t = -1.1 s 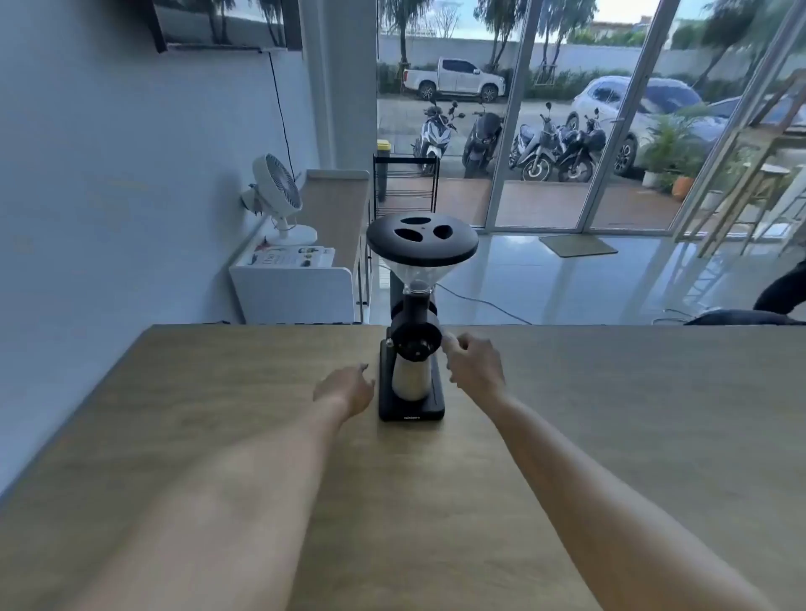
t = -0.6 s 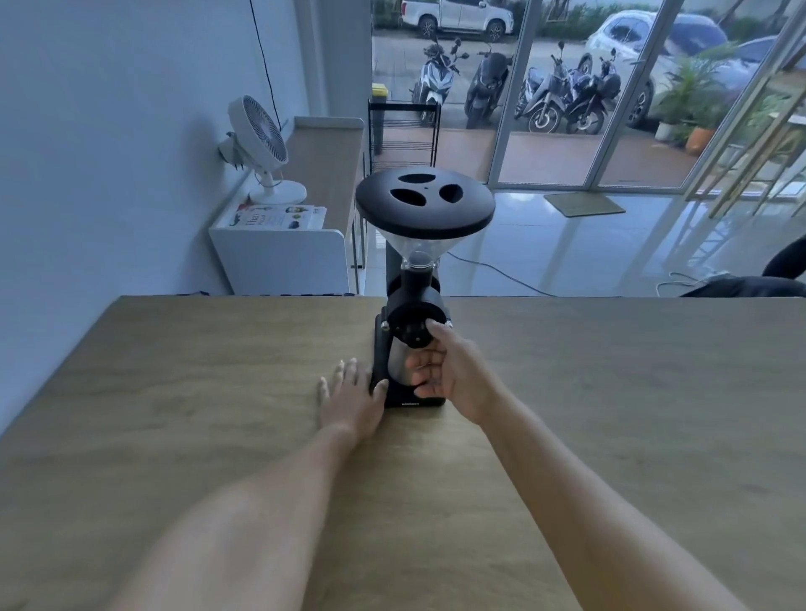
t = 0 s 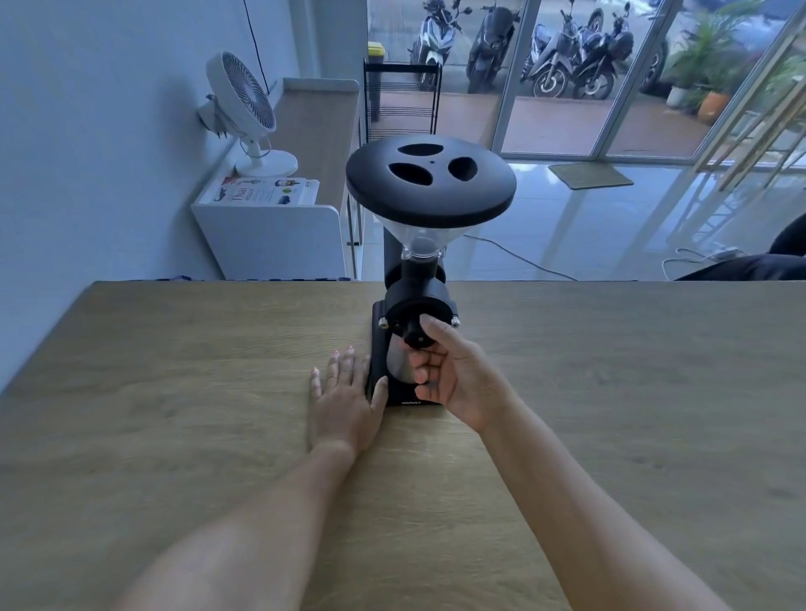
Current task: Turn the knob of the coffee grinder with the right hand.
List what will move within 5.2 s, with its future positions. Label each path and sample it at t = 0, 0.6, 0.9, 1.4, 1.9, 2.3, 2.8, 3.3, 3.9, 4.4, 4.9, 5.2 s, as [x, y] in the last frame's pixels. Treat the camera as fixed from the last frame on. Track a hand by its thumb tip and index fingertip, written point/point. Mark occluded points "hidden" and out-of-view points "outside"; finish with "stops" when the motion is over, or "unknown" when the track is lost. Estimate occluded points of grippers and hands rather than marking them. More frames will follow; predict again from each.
right hand: [416, 321]/[398, 347] [417, 320]/[398, 347] [418, 317]/[400, 344] [418, 320]/[401, 346] [413, 320]/[409, 340] [411, 320]/[415, 339] [406, 322]/[416, 338] [428, 319]/[402, 340] [422, 317]/[408, 336] [418, 316]/[418, 336] stops

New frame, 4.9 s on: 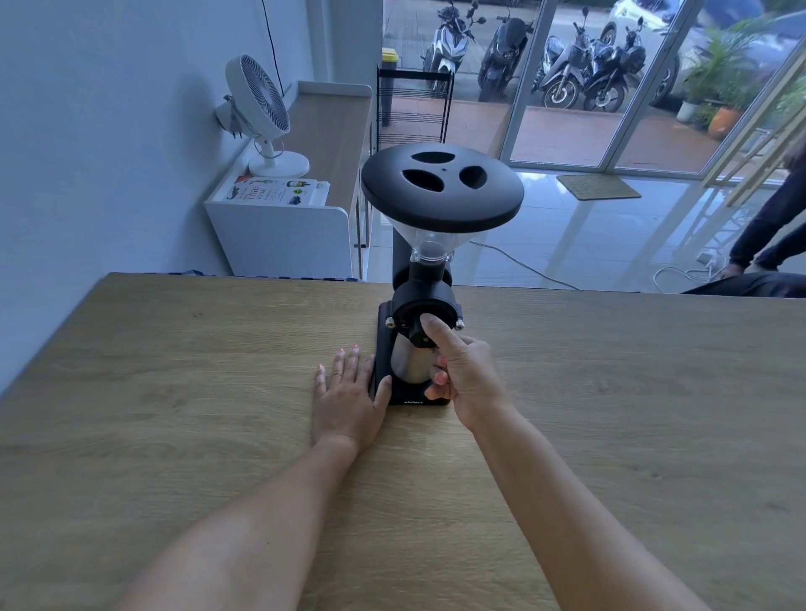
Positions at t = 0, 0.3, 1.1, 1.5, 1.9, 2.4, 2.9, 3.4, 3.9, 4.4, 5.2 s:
right hand: [421, 317]/[426, 338] [420, 316]/[423, 336] [430, 321]/[401, 342] [429, 322]/[408, 338] [426, 322]/[409, 340] [421, 324]/[417, 341] [433, 320]/[399, 343] [432, 318]/[408, 338] [428, 318]/[410, 337] stops

